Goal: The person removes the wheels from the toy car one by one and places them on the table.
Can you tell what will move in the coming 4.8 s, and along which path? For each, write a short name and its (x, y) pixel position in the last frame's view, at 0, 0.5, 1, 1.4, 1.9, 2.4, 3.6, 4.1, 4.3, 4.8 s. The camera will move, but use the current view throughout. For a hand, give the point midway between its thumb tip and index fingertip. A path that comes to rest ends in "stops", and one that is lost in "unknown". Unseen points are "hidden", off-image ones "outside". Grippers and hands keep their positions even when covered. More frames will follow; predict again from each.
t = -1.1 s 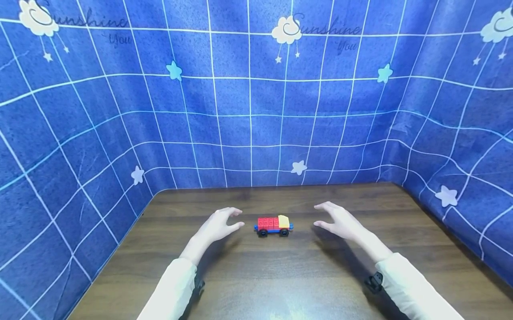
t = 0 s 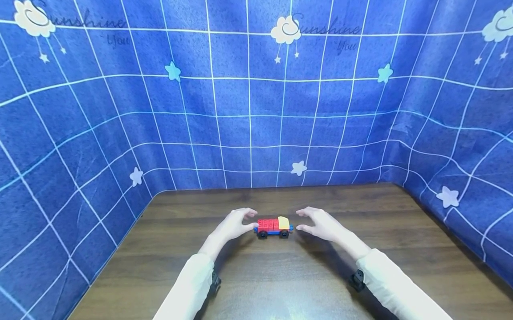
red, yellow and blue toy car: (273, 227) (273, 227) (274, 227) (274, 227) (275, 229) (276, 224) (280, 211) stops
black toy wheel: (285, 234) (285, 234) (285, 233) (286, 234) (286, 236) (289, 229) (295, 212) (296, 211) (296, 210) (294, 206)
left hand: (252, 219) (257, 221) (258, 225) (261, 227) (262, 229) (263, 226) (271, 212) (273, 212) (274, 211) (274, 207)
right hand: (292, 219) (289, 220) (285, 224) (284, 226) (284, 227) (284, 219) (288, 200) stops

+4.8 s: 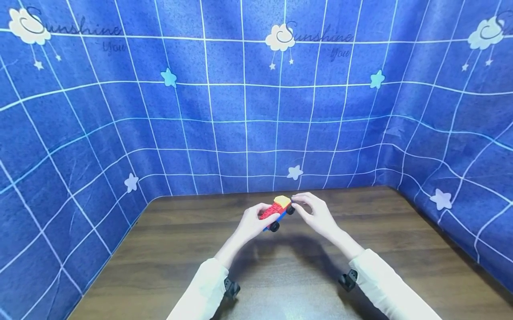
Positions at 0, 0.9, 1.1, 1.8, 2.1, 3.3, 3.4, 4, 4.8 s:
left hand: (270, 211) (270, 205) (271, 204) (268, 202) (270, 203) (273, 205) (273, 205) (272, 202) (267, 200)

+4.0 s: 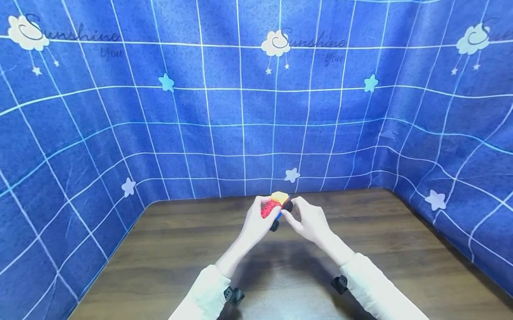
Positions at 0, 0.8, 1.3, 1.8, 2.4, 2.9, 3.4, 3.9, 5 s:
red, yellow and blue toy car: (273, 207) (269, 207) (268, 209) (268, 211) (266, 213) (264, 214) (262, 216) stops
black toy wheel: (289, 206) (289, 205) (288, 206) (288, 209) (289, 211) (292, 214) (295, 216) (300, 220) (312, 225)
left hand: (270, 204) (265, 203) (264, 204) (264, 207) (264, 209) (262, 210) (260, 212) stops
right hand: (282, 209) (285, 205) (283, 205) (283, 210) (284, 210) (285, 214) (289, 217) (294, 221) (307, 225)

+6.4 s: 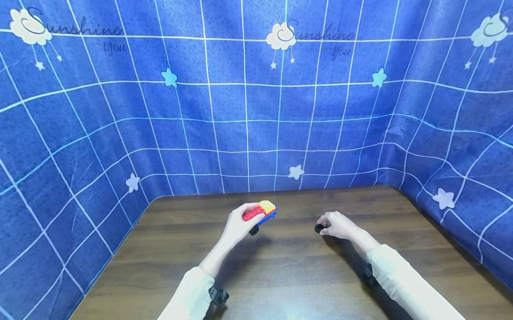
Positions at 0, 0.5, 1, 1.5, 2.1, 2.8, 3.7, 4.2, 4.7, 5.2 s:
right hand: (313, 229) (314, 227) (312, 228) (317, 222) (313, 217) (301, 216) (283, 215) (270, 218) (265, 221) (263, 223)

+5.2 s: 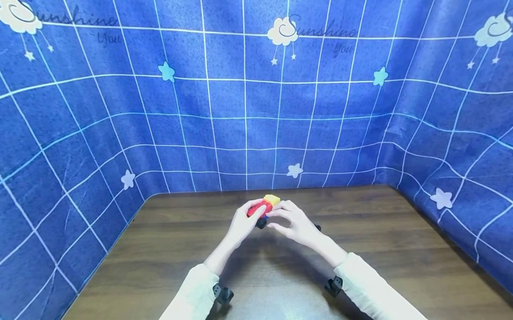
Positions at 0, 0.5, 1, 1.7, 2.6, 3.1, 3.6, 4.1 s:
left hand: (259, 203) (260, 204) (263, 203) (263, 207) (259, 214) (261, 214) stops
right hand: (262, 222) (263, 223) (265, 218) (269, 213) (265, 217) (266, 220) (266, 218) (268, 215)

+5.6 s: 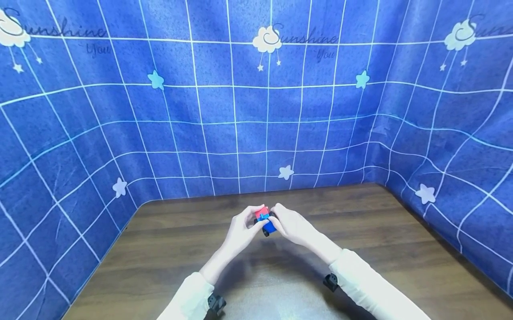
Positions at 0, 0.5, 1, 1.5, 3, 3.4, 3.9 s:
red, yellow and blue toy car: (265, 220) (263, 215) (267, 221) (269, 223) (273, 230) (269, 225) (271, 224)
right hand: (266, 217) (261, 213) (265, 214) (264, 215) (271, 224) stops

